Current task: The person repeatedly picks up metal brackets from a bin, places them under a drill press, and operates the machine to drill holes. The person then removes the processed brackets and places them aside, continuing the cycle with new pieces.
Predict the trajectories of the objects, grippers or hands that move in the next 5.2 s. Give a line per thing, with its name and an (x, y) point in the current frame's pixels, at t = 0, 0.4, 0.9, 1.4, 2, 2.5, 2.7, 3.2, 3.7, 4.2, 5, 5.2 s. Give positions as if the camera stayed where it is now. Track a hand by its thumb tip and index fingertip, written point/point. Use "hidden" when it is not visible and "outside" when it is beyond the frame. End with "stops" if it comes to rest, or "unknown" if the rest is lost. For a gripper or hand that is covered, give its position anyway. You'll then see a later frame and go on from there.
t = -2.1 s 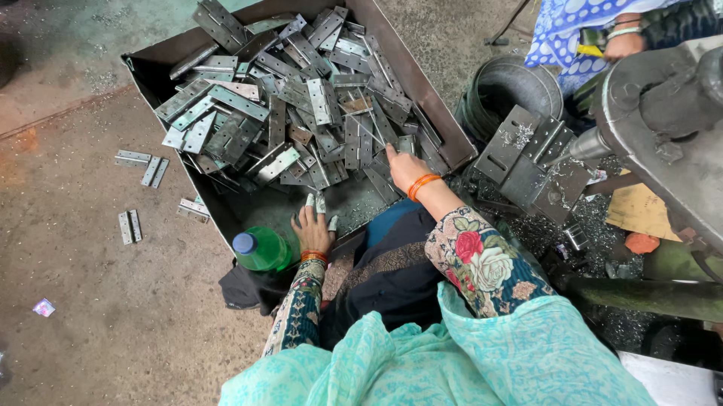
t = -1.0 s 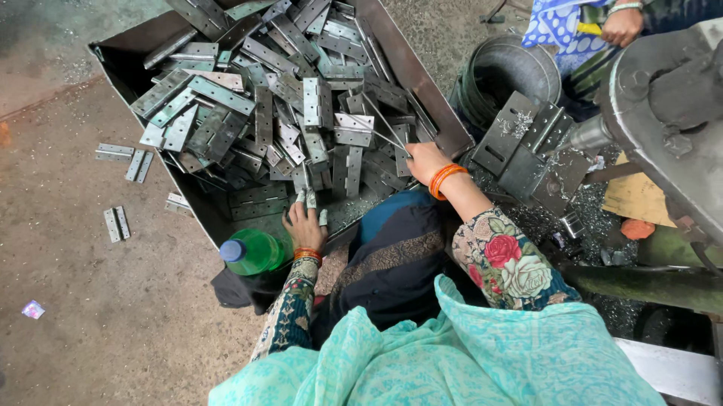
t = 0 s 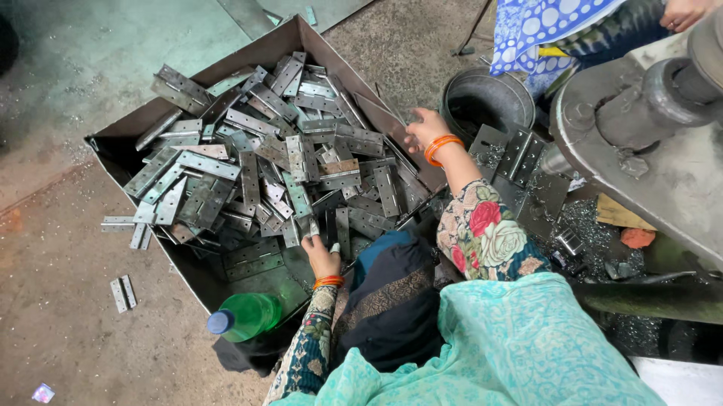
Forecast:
bent wire hook: (386, 108) (407, 126) (426, 137) stops
steel hinge bracket: (328, 229) (357, 248) (551, 244) (659, 242) (695, 259) (643, 236) (639, 228) (598, 205) (586, 189) (576, 186) (584, 188) (603, 213)
dark drill press lever: hidden hidden (516, 284) (525, 291) (522, 287) (488, 305) (503, 294) (491, 295) (488, 295) (492, 300) (485, 300) (502, 288)
left hand: (337, 245)/(317, 233) (327, 238)/(306, 224) (410, 198)/(399, 162) (468, 200)/(476, 178) (482, 231)/(483, 226) (490, 225)/(491, 214) (485, 215)/(481, 210) (489, 203)/(489, 195) (499, 192)/(499, 184) (500, 183)/(500, 176) (501, 182)/(502, 173) (500, 200)/(492, 188)
right hand: (407, 128)/(408, 109) (429, 152)/(444, 132) (492, 281)/(496, 257) (499, 304)/(508, 276) (500, 296)/(519, 267) (475, 334)/(498, 305) (494, 317)/(516, 291) (481, 324)/(502, 295) (473, 327)/(495, 297) (478, 325)/(500, 294) (474, 326)/(495, 294) (490, 311)/(507, 279)

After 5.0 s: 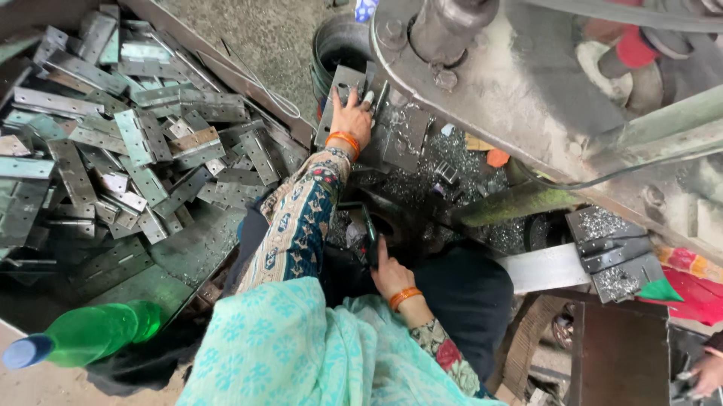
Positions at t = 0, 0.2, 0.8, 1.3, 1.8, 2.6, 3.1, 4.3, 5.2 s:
steel hinge bracket: (380, 100) (371, 111) (369, 153) (387, 151) (368, 141) (373, 132) (369, 117) (373, 93) (370, 92)
dark drill press lever: (371, 239) (376, 224) (378, 223) (383, 232) (383, 232) (371, 238) (368, 239) (368, 235) (363, 222)
left hand: (365, 122)/(366, 112) (366, 140)/(359, 130) (354, 171)/(355, 160) (360, 145)/(352, 132) (355, 178)/(354, 162) (361, 167)/(361, 153) (360, 150)/(361, 141) (370, 125)/(364, 115) (237, 202)/(228, 191)
right hand: (372, 267)/(384, 232) (377, 248)/(387, 214) (374, 239)/(387, 211) (408, 169)/(418, 157) (372, 199)/(372, 170) (363, 260)/(382, 227) (360, 259)/(377, 228) (364, 252)/(379, 223) (367, 236)/(379, 211)

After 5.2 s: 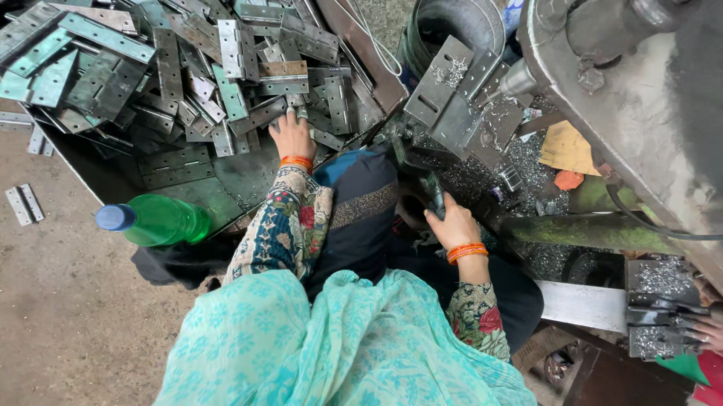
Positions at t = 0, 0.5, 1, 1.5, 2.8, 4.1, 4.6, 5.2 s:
steel hinge bracket: (290, 113) (282, 107) (279, 78) (491, 122) (470, 103) (486, 79) (480, 79) (463, 115)
left hand: (306, 137)/(303, 123) (303, 120)/(276, 111) (297, 93)/(267, 75) (453, 149)/(483, 143) (450, 128)/(449, 120) (467, 111)/(465, 97) (454, 119)/(455, 109) (444, 140)/(443, 126)

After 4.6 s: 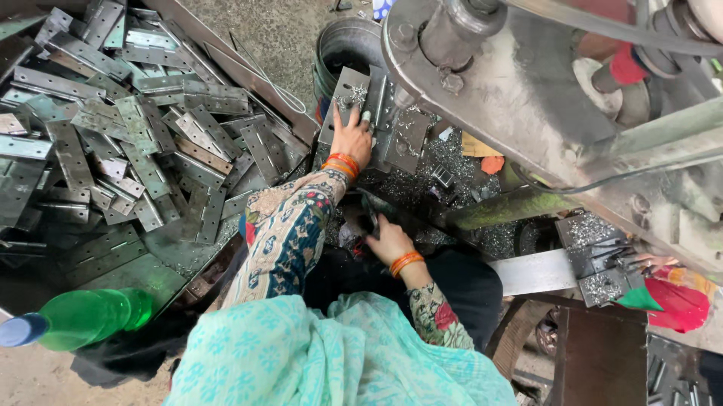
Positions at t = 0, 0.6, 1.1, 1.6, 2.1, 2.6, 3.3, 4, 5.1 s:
steel hinge bracket: (378, 104) (375, 139) (379, 166) (399, 150) (370, 136) (372, 130) (375, 125) (373, 121) (374, 105)
dark drill press lever: (372, 220) (377, 220) (385, 214) (382, 226) (382, 226) (365, 224) (372, 221) (368, 226) (364, 239)
left hand: (368, 144)/(366, 135) (364, 164)/(360, 152) (373, 175)/(373, 163) (357, 140)/(351, 118) (359, 174)/(356, 156) (359, 162)/(360, 156) (365, 154)/(361, 150) (365, 153)/(365, 148) (363, 143)/(359, 132)
right hand: (368, 240)/(381, 218) (370, 235)/(384, 218) (383, 214)/(392, 198) (416, 168)/(423, 155) (371, 195)/(377, 162) (361, 249)/(377, 221) (366, 240)/(380, 215) (365, 244)/(378, 226) (358, 255)/(373, 228)

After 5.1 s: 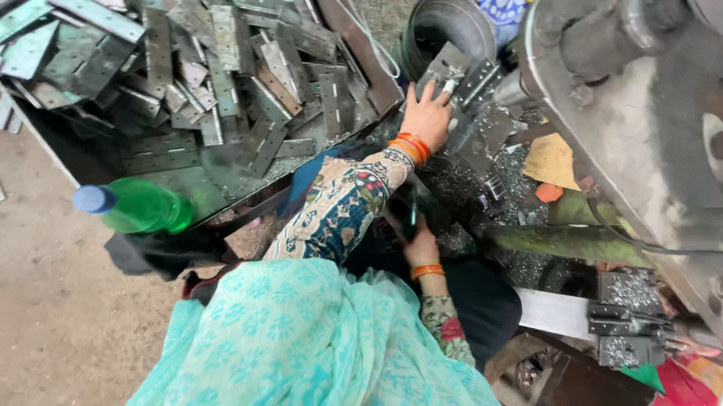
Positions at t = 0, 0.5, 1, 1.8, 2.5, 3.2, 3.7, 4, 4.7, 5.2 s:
steel hinge bracket: (261, 148) (257, 128) (274, 134) (446, 126) (461, 111) (464, 107) (478, 96) (480, 88) (458, 110) (455, 128)
dark drill press lever: (411, 217) (421, 201) (424, 201) (426, 203) (415, 215) (419, 213) (415, 211) (431, 200) stops
left hand: (445, 122)/(444, 109) (276, 148)/(270, 132) (275, 147)/(263, 127) (425, 160)/(424, 150) (435, 150)/(442, 139) (441, 131)/(441, 124) (448, 132)/(452, 124) (454, 124)/(453, 114) (424, 152)/(423, 140) (433, 154)/(433, 143)
right hand: (398, 230)/(420, 209) (412, 216)/(424, 203) (413, 216)/(430, 201) (413, 216)/(431, 198) (396, 234)/(421, 214) (406, 229)/(431, 203) (398, 233)/(422, 213) (417, 220)/(436, 203) (411, 216)/(427, 204) (416, 210)/(431, 199)

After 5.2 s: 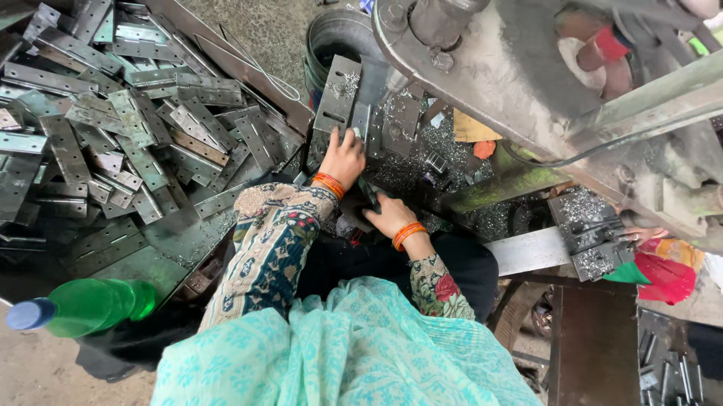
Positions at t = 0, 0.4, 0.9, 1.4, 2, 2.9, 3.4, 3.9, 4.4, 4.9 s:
steel hinge bracket: (366, 131) (381, 148) (369, 126) (368, 125) (372, 108) (372, 100) (376, 85) (370, 91) stops
dark drill press lever: (372, 197) (379, 215) (379, 215) (367, 212) (366, 216) (365, 214) (363, 225) (363, 206) stops
left hand: (360, 160)/(357, 150) (363, 137)/(354, 129) (359, 150)/(356, 138) (354, 159)/(355, 148) (362, 137)/(360, 133) (367, 137)/(365, 131) (372, 124)/(368, 114) (237, 192)/(240, 182) (220, 204)/(222, 189) (232, 205)/(230, 187)
right hand: (365, 214)/(377, 200) (398, 165)/(406, 148) (368, 171)/(370, 144) (361, 238)/(378, 207) (358, 237)/(374, 210) (361, 232)/(374, 205) (360, 245)/(374, 219) (362, 223)/(372, 208) (364, 221)/(374, 204) (363, 220)/(375, 202)

